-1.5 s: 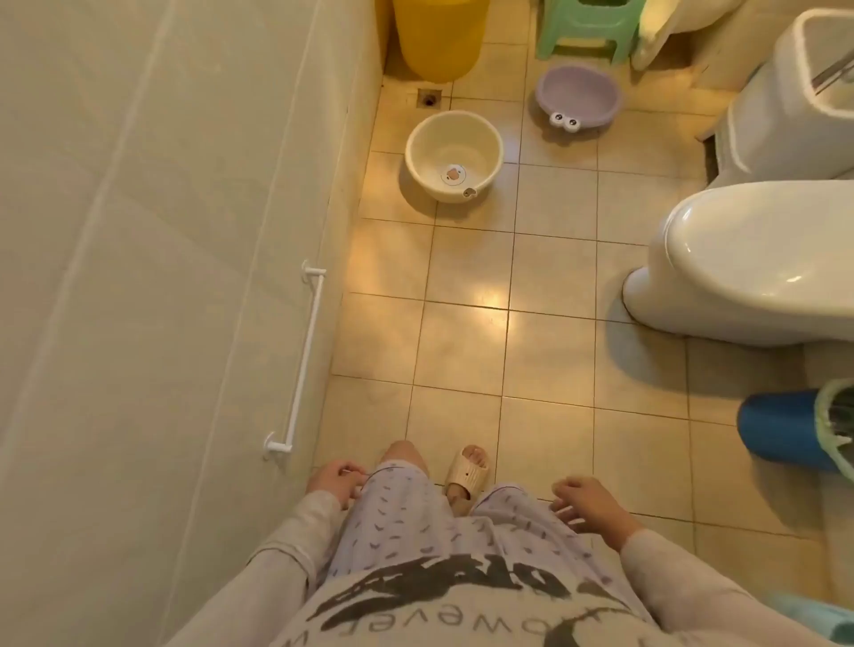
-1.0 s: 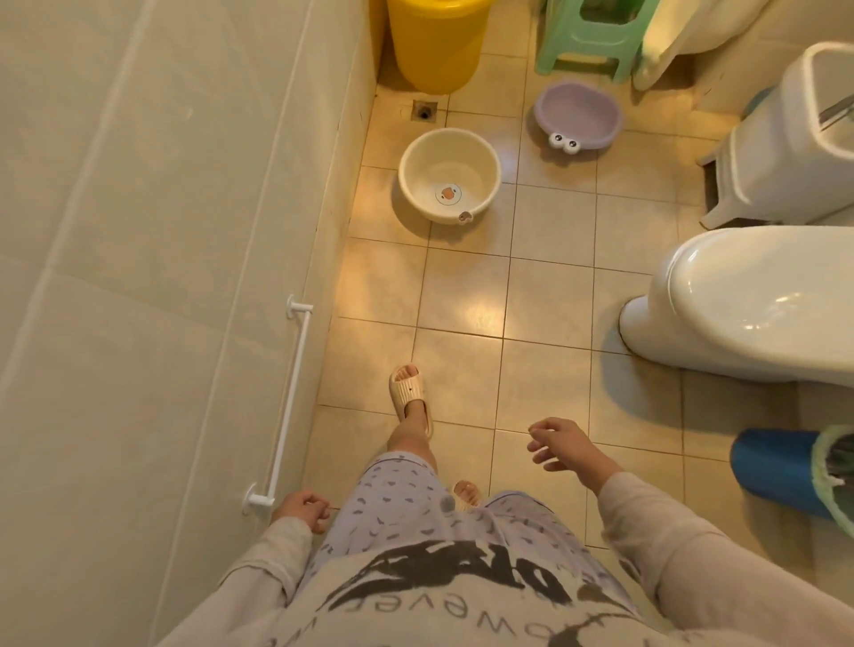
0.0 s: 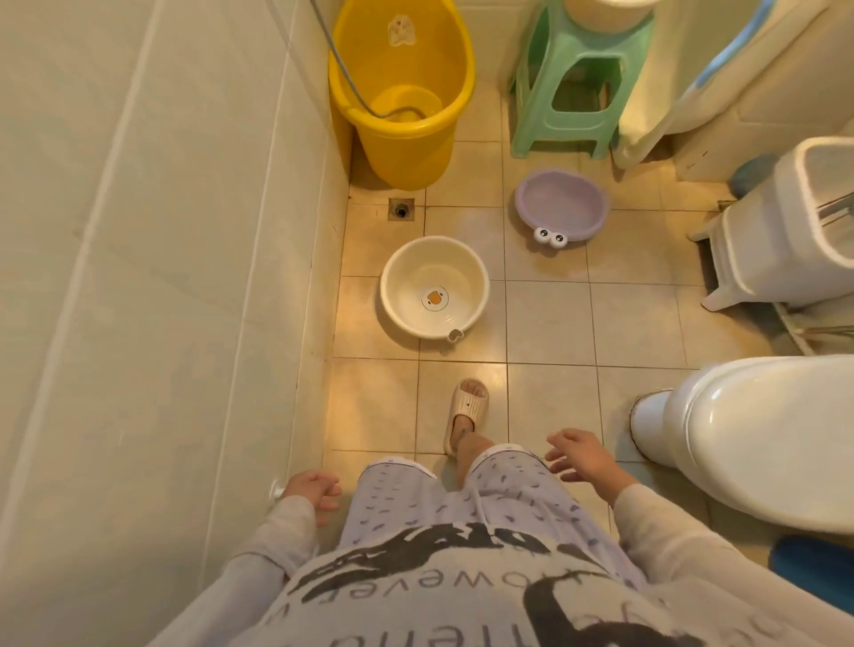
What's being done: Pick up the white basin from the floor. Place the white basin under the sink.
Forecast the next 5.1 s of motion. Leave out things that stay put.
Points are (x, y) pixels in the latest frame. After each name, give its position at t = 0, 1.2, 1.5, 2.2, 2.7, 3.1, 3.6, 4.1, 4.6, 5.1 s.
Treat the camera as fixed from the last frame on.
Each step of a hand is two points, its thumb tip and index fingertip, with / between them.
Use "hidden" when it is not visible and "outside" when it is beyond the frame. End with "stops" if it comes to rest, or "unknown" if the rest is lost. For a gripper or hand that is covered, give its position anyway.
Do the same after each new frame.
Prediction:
white basin with duck print: (435, 288) (435, 288) (435, 283) (450, 280) (505, 257) (553, 265) (588, 422) outside outside outside
left hand: (327, 486)/(335, 488) (392, 324)/(394, 328) (407, 323)/(396, 330) (406, 318)/(400, 320) (427, 306)/(416, 308) (451, 290)/(447, 292) (509, 343)/(510, 342) (557, 562)/(561, 566) outside outside
right hand: (551, 436)/(547, 448) (491, 320)/(490, 322) (469, 318)/(478, 321) (496, 319)/(501, 314) (565, 318)/(575, 309) (594, 347)/(609, 343) (528, 508)/(544, 518) outside outside outside

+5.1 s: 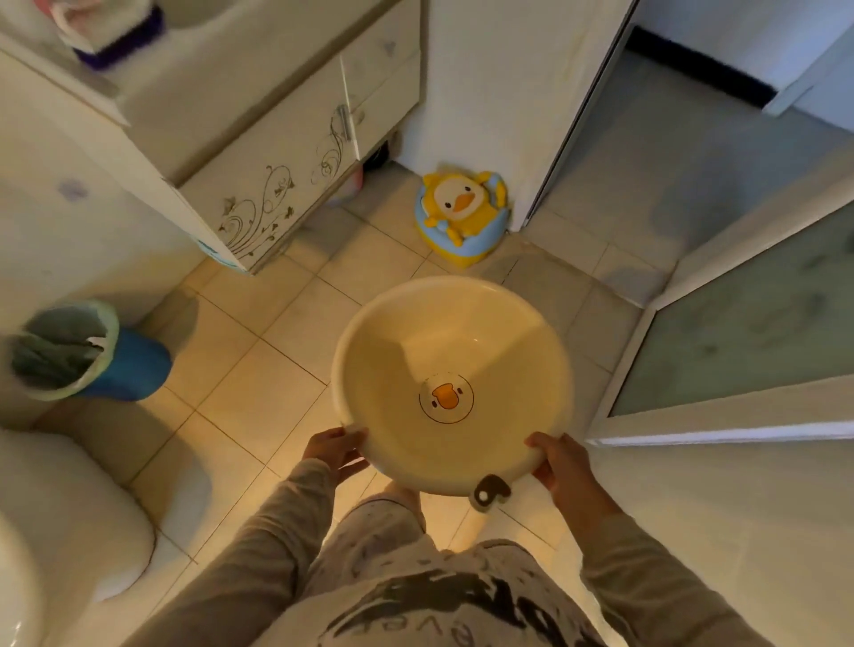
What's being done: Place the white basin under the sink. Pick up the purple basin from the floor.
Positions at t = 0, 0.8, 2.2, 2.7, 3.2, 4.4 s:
white basin with duck print: (452, 386) (422, 213) (374, 265) (325, 246) (323, 255) (323, 255)
left hand: (369, 435)/(364, 432) (372, 269)/(367, 281) (376, 307)/(376, 307) (328, 283)/(328, 287) (382, 311)/(386, 311) (485, 324)/(484, 314)
right hand: (523, 441)/(531, 427) (489, 236)/(490, 232) (418, 261)/(414, 255) (363, 242)/(363, 240) (425, 246)/(421, 245) (435, 176)/(436, 171)

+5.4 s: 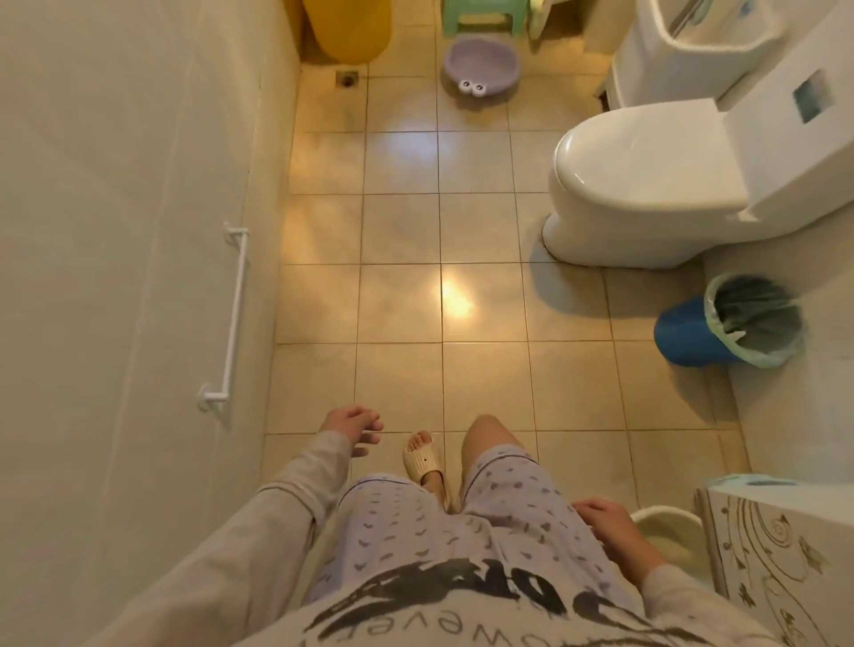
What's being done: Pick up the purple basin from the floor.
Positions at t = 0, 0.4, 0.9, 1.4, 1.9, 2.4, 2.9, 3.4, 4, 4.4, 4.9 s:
purple basin with cartoon eyes: (482, 65) (482, 65) (482, 65) (482, 65) (482, 65) (482, 65) (482, 65) (482, 65) (483, 64) (484, 44) outside
left hand: (373, 415)/(380, 416) (358, 345)/(364, 348) (348, 268)/(353, 264) (352, 80)/(357, 73) (356, 26)/(360, 19) outside outside outside (453, 59)/(447, 68) (448, 35)/(445, 41) outside
right hand: (575, 514)/(566, 515) (541, 349)/(535, 356) (517, 178)/(512, 184) (515, 135)/(511, 144) (501, 37)/(496, 43) outside outside outside (504, 82)/(510, 99) (502, 70)/(506, 79) outside

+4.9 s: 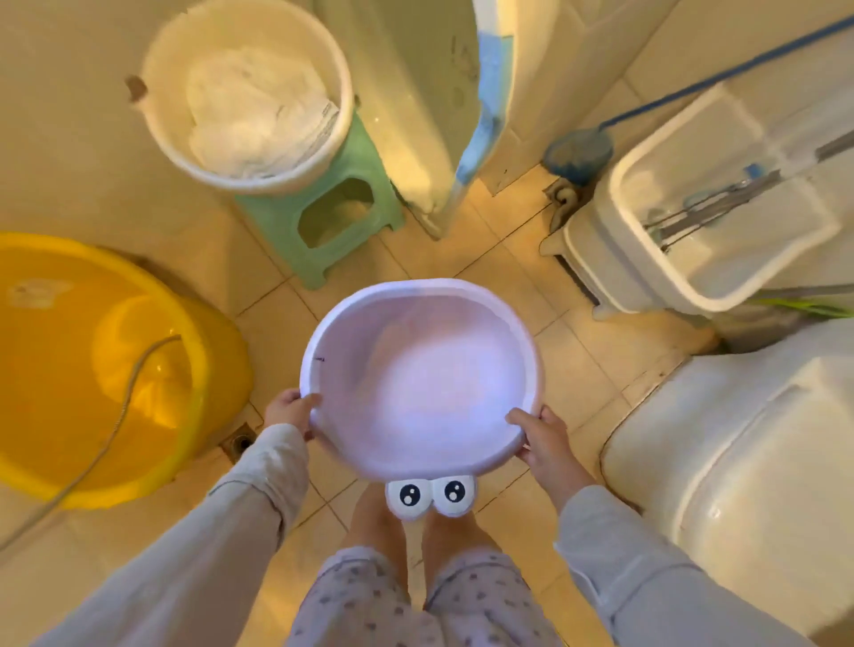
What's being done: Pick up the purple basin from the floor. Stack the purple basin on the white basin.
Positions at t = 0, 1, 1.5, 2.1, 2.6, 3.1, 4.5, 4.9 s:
purple basin with cartoon eyes: (422, 379) (536, 456) outside outside outside outside outside outside
left hand: (320, 399)/(318, 391) (424, 376)/(419, 373) (512, 546)/(513, 548) outside outside outside outside outside
right hand: (505, 420)/(509, 405) (594, 569)/(608, 548) outside outside outside outside outside outside

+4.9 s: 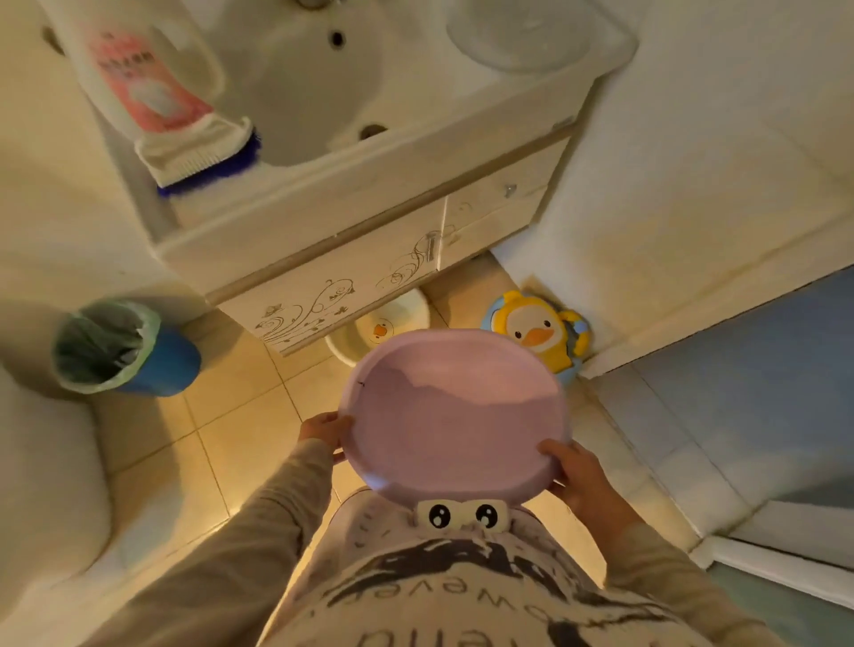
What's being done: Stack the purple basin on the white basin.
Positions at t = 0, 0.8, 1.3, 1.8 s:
purple basin with cartoon eyes: (455, 416) (450, 365) (434, 380) (385, 323)
left hand: (356, 423)/(350, 416) (394, 422)/(382, 426) (397, 416)/(394, 415) (358, 360)/(356, 366)
right hand: (535, 447)/(541, 435) (511, 343)/(508, 338) (483, 371)/(486, 357) (423, 318)/(430, 302)

